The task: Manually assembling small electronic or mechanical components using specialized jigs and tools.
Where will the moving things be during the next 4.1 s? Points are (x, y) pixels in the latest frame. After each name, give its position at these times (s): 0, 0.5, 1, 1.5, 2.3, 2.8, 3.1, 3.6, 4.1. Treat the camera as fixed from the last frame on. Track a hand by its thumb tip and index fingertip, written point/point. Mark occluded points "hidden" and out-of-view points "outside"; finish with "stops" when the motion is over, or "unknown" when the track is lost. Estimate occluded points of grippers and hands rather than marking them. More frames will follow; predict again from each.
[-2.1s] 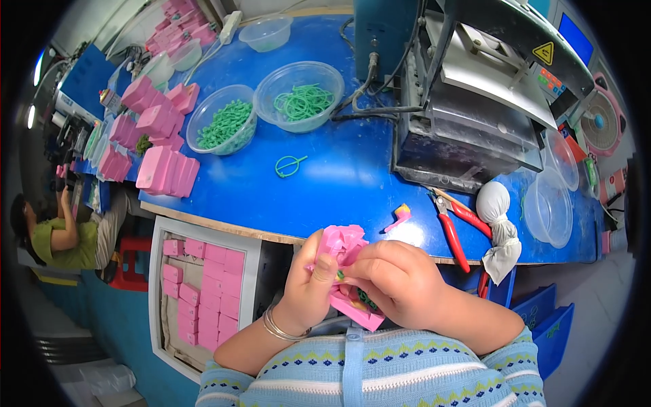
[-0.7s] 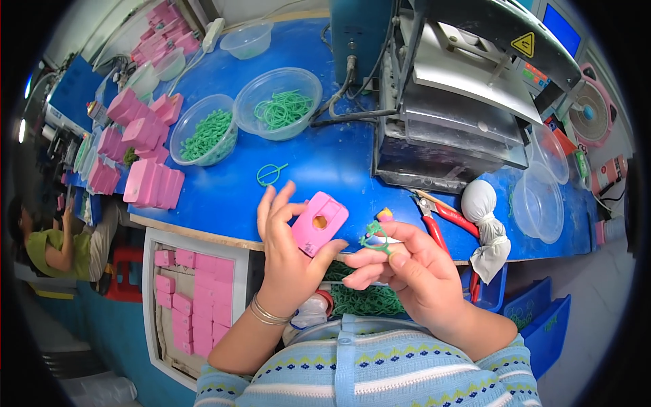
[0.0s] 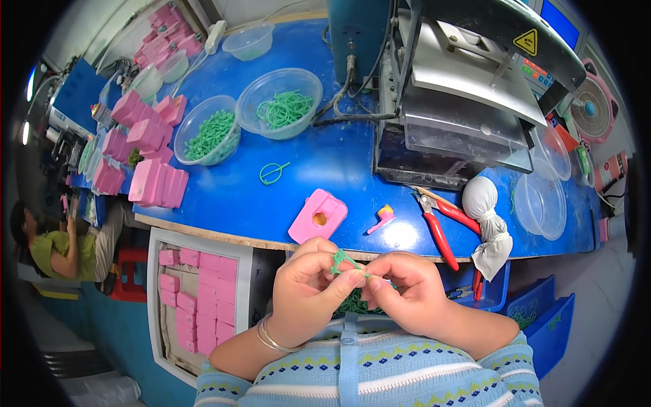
green wax ring: (345, 264) (356, 290) (357, 276) (360, 282) (361, 280) (357, 279) (356, 279) (368, 283) (369, 281)
left hand: (358, 274)/(356, 272) (366, 285)/(367, 279) (366, 287)/(363, 275) (369, 292)/(365, 281) (367, 292)/(366, 280) (365, 290)/(364, 276) (363, 289)/(360, 275) (347, 285)/(354, 275) (352, 289)/(358, 277)
right hand: (367, 286)/(361, 283) (354, 311)/(362, 319) (372, 284)/(365, 272) (372, 286)/(367, 283) (371, 286)/(369, 281) (370, 286)/(364, 278) (369, 289)/(363, 278) (370, 286)/(375, 276) (370, 284)/(372, 276)

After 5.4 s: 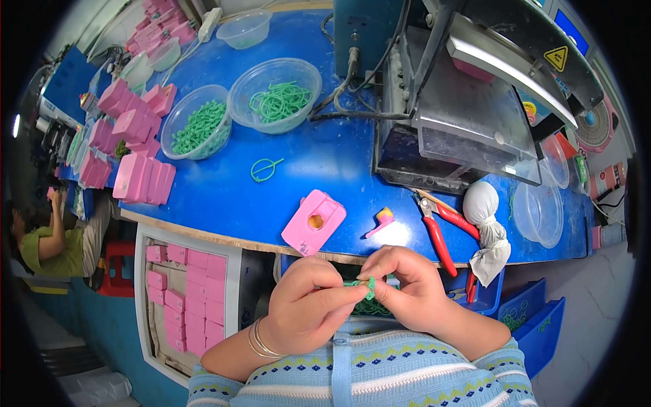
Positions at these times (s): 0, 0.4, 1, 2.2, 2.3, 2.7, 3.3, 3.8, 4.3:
pink rubber mold with round hole: (314, 222) (306, 216) (307, 253) (335, 286) (329, 282) (336, 288) (342, 299) (350, 316) (350, 299)
green wax ring: (366, 287) (581, 176) hidden hidden hidden hidden hidden hidden hidden
small pink and yellow mold insert: (381, 221) (381, 221) (381, 221) (381, 221) (381, 221) (370, 216) (369, 259) (367, 298) (349, 291)
white cloth powder pouch: (486, 224) (486, 224) (486, 224) (466, 218) (459, 208) (469, 226) stops
left hand: (352, 298)/(367, 290) (313, 236)/(287, 208) (297, 242)/(304, 221) (339, 284)/(344, 266) (347, 291)/(338, 268) (317, 283)/(325, 260) (326, 291)/(340, 265) (354, 314)/(361, 285) (344, 290)/(336, 270)
right hand: (364, 287)/(369, 281) (567, 182)/(572, 182) (369, 322)/(365, 286) (463, 249)/(475, 220) (455, 238)/(462, 209) (387, 241)/(384, 225) (342, 329)/(355, 282) (334, 262)/(376, 272) (354, 295)/(348, 262)

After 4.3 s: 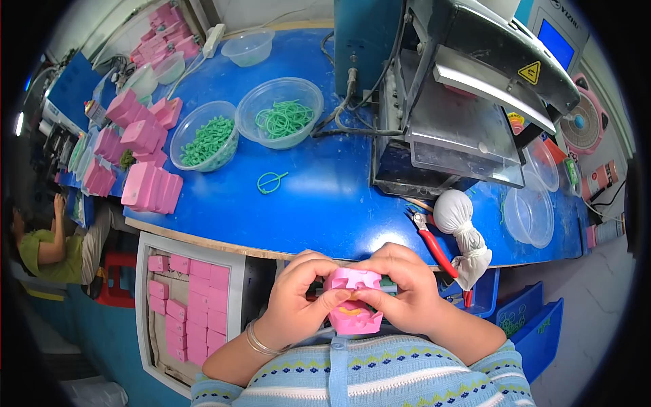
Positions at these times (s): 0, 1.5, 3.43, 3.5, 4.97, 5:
pink rubber mold with round hole: (354, 300) (356, 300) (317, 208) (313, 207) (474, 101) (474, 101)
clear plastic plate: (465, 140) (465, 140) (371, 305) (372, 303) (478, 164) (470, 152)
pink rubber mold block: (460, 93) (460, 93) hidden hidden (240, 257) (216, 262)
left hand: (348, 294)/(339, 275) (346, 297)/(359, 260) (341, 245)/(315, 185) (333, 237)/(302, 181) (264, 260)/(225, 225) (242, 260)/(200, 231)
right hand: (357, 297)/(351, 267) (368, 290)/(368, 269) (406, 334)/(373, 301) (407, 337)/(375, 304) (529, 196)/(490, 162) (524, 182)/(490, 152)

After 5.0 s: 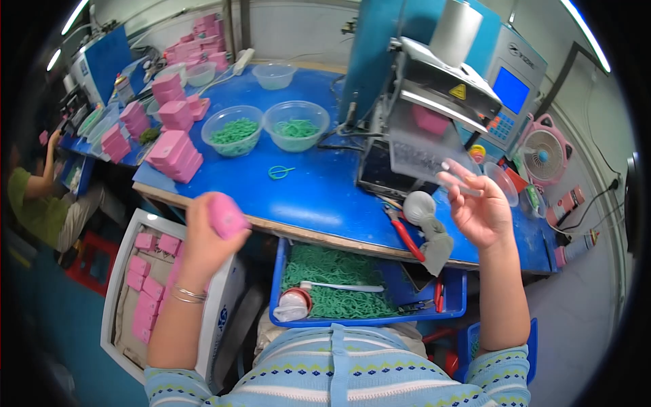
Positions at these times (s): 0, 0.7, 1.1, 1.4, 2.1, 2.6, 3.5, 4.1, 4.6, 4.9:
clear plastic plate: (431, 159) (447, 152) (450, 151) (423, 139) stops
pink rubber mold block: (227, 217) (164, 261) stops
pink rubber mold with handwritten marks: (154, 288) (155, 291) (156, 293) (177, 255) (331, 292) (329, 283) (354, 299) (330, 286) (336, 286) (336, 291)
pink mold insert with round yellow tip: hidden hidden hidden hidden (352, 287) (385, 262) (381, 220) stops
green wax ring: hidden hidden hidden hidden hidden hidden hidden (329, 274) (342, 280) (340, 290)
left hand: (241, 233)/(214, 196) (172, 268)/(161, 259) (162, 301)/(152, 281) (187, 267)/(180, 242) (351, 305)/(339, 285) (300, 270)/(316, 268) (321, 296)/(330, 248) (299, 243)/(339, 261) (308, 246)/(350, 263) (316, 254)/(342, 269)
right hand: (472, 176)/(447, 162) (483, 168)/(470, 169) (481, 171)/(468, 169) (390, 237)/(387, 243) (337, 300)/(342, 301) (399, 254)/(379, 272) (361, 298)/(351, 290) (345, 293)/(348, 269) (354, 274)/(350, 276) (346, 287)/(351, 276)

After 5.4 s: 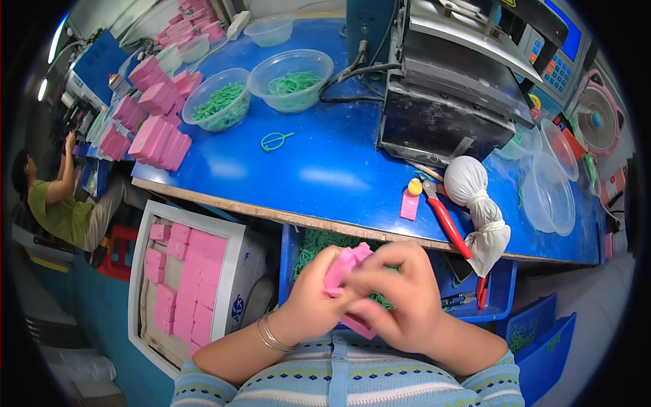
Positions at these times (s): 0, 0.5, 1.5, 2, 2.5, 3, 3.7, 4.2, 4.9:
pink rubber mold with handwritten marks: (348, 285) (352, 295) (354, 290) (322, 184) (328, 165) stops
green wax ring: (351, 297) (350, 298) (358, 300) (399, 247) (374, 262) (368, 287) (377, 302) (407, 287) hidden
left hand: (368, 288)/(360, 255) (338, 270)/(359, 249) (356, 319)/(353, 263) (340, 203)/(307, 167) (380, 282)/(375, 262) (354, 293)/(369, 277) outside outside (341, 197)/(308, 163)
right hand: (350, 301)/(361, 281) (364, 303)/(361, 295) (372, 319)/(374, 297) (423, 262)/(406, 249) (393, 277)/(382, 245) (386, 283)/(386, 266) (382, 307)/(388, 300) (410, 285)/(410, 281) (535, 223)/(552, 212)

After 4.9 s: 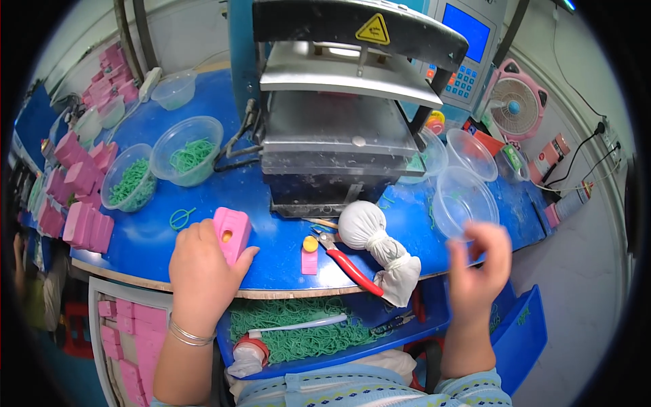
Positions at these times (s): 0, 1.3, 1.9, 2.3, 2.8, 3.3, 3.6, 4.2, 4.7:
white cloth powder pouch: (380, 245) (298, 313) (394, 234) stops
pink rubber mold with handwritten marks: (231, 234) (281, 340) (269, 329) (281, 332) (285, 337) (295, 359) (305, 371) (294, 344) (291, 355)
pink mold insert with round yellow tip: (309, 254) (309, 254) (305, 280) (302, 298) (298, 322) (293, 342) (311, 356) (291, 335) (291, 345)
left hand: (250, 259)/(213, 233) (258, 277)/(299, 288) (253, 336)/(267, 307) (258, 334)/(265, 316) (268, 337)/(261, 313) (290, 356)/(291, 333) (307, 372)/(294, 354) (289, 338)/(277, 321) (285, 342)/(293, 321)
right hand: (449, 242)/(466, 227) (329, 338)/(308, 330) (318, 272)/(314, 262) (314, 280)/(311, 270) (311, 334)/(309, 321) (292, 358)/(304, 337) (284, 329)/(299, 336) (286, 349)/(278, 334) (288, 364)/(299, 347)

